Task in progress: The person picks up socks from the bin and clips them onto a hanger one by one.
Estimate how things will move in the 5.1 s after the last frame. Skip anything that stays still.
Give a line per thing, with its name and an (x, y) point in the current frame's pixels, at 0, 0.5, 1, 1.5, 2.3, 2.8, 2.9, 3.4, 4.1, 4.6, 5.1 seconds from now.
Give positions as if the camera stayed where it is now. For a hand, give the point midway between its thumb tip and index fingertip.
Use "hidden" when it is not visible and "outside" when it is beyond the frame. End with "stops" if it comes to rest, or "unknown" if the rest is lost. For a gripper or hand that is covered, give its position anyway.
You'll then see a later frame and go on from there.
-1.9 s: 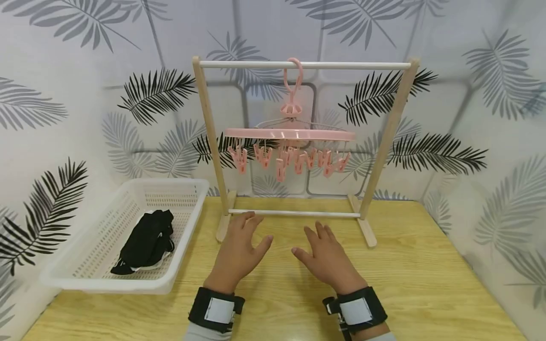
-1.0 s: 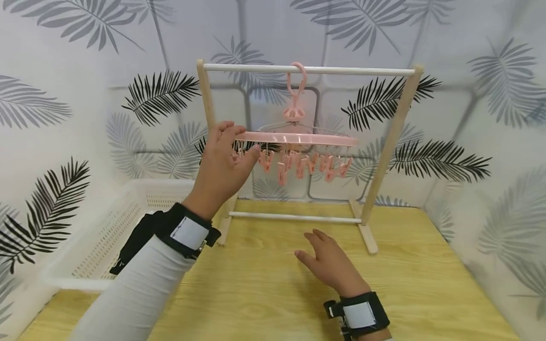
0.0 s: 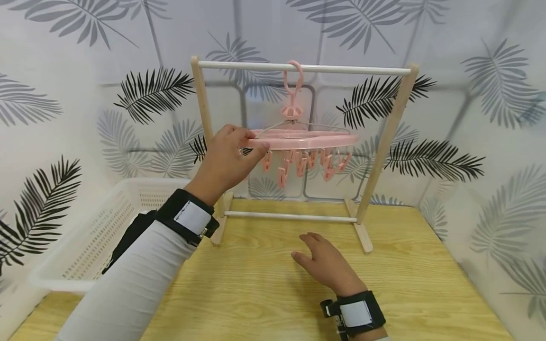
black sock: (134, 234) (134, 234) (134, 234) (134, 234) (134, 234) (134, 234) (134, 234) (134, 234) (134, 234) (134, 234) (168, 221)
left hand: (264, 146) (264, 152) (261, 161) (259, 167) (258, 168) (258, 168) (258, 169) (251, 165) (175, 184) (170, 210) (156, 212)
right hand: (295, 239) (296, 238) (296, 231) (296, 220) (278, 184) (277, 185) (277, 187) (280, 188) (283, 190) stops

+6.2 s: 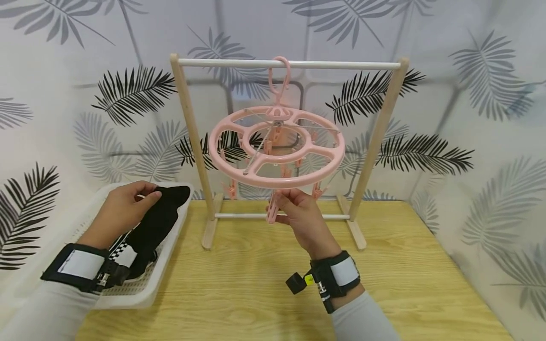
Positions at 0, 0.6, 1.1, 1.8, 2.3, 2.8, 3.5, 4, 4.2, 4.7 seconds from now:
black sock: (155, 224) (205, 238) (234, 248) (254, 253) (258, 252) (262, 250) (246, 226) stops
left hand: (171, 190) (220, 213) (243, 226) (260, 226) (260, 225) (262, 222) (254, 214) (277, 192) (279, 180) (272, 186)
right hand: (275, 193) (276, 194) (272, 196) (272, 197) (273, 197) (273, 198) (272, 198) (270, 199) (268, 197) (264, 196)

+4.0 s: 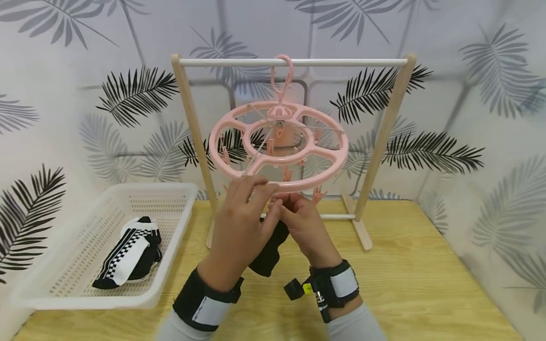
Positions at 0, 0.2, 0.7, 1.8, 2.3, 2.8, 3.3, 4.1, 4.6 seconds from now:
left hand: (280, 193) (282, 181) (275, 186) (266, 181) (259, 183) (256, 182) (255, 183) (252, 178) (204, 159)
right hand: (274, 199) (272, 197) (267, 196) (275, 207) (316, 192) (291, 189) (290, 198) stops

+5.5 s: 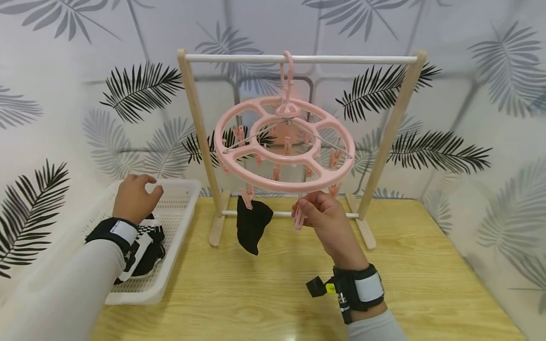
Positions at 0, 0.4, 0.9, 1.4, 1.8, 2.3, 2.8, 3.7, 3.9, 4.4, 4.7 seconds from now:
black and white checkered sock: (141, 246) (141, 246) (152, 242) (157, 235) (173, 220) (203, 235) (253, 258) (289, 259) (290, 257) (289, 257) (292, 252)
left hand: (168, 183) (161, 218) (160, 214) (173, 202) (181, 185) (202, 198) (258, 231) (291, 229) (293, 225) (293, 220) (286, 217)

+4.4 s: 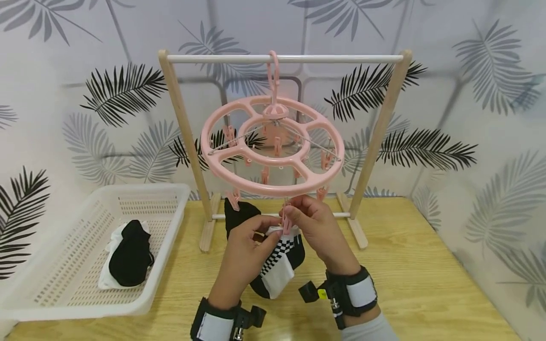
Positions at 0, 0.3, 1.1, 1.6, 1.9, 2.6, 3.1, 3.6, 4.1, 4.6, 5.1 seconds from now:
pink round clip hanger: (274, 140) (274, 140) (273, 141) (271, 141) (277, 142) (278, 142) (278, 143) (287, 143) (286, 143) (282, 143) (278, 141)
black and white checkered sock: (278, 261) (262, 230) stops
left hand: (283, 222) (275, 220) (274, 185) (269, 184) (268, 188) (259, 181) (248, 179) (246, 179) (242, 177) stops
right hand: (285, 205) (287, 206) (282, 203) (275, 204) (273, 200) (289, 204) (326, 193) (312, 189) (302, 196) (299, 200) (299, 201)

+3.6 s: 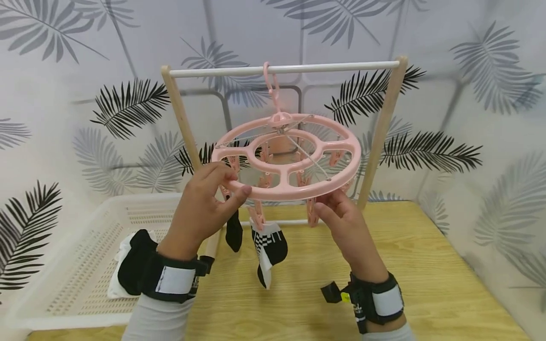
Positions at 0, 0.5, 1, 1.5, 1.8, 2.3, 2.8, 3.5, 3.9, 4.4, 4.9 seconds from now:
black sock: (136, 261) (136, 261) (136, 261) (136, 261) (136, 261) (136, 261) (136, 261) (136, 261) (153, 263) (154, 261) (160, 256)
left hand: (246, 186) (243, 184) (243, 183) (242, 181) (238, 174) (208, 172) (168, 187) (162, 227) (160, 236) (160, 227) (162, 224)
right hand: (312, 195) (303, 202) (300, 206) stops

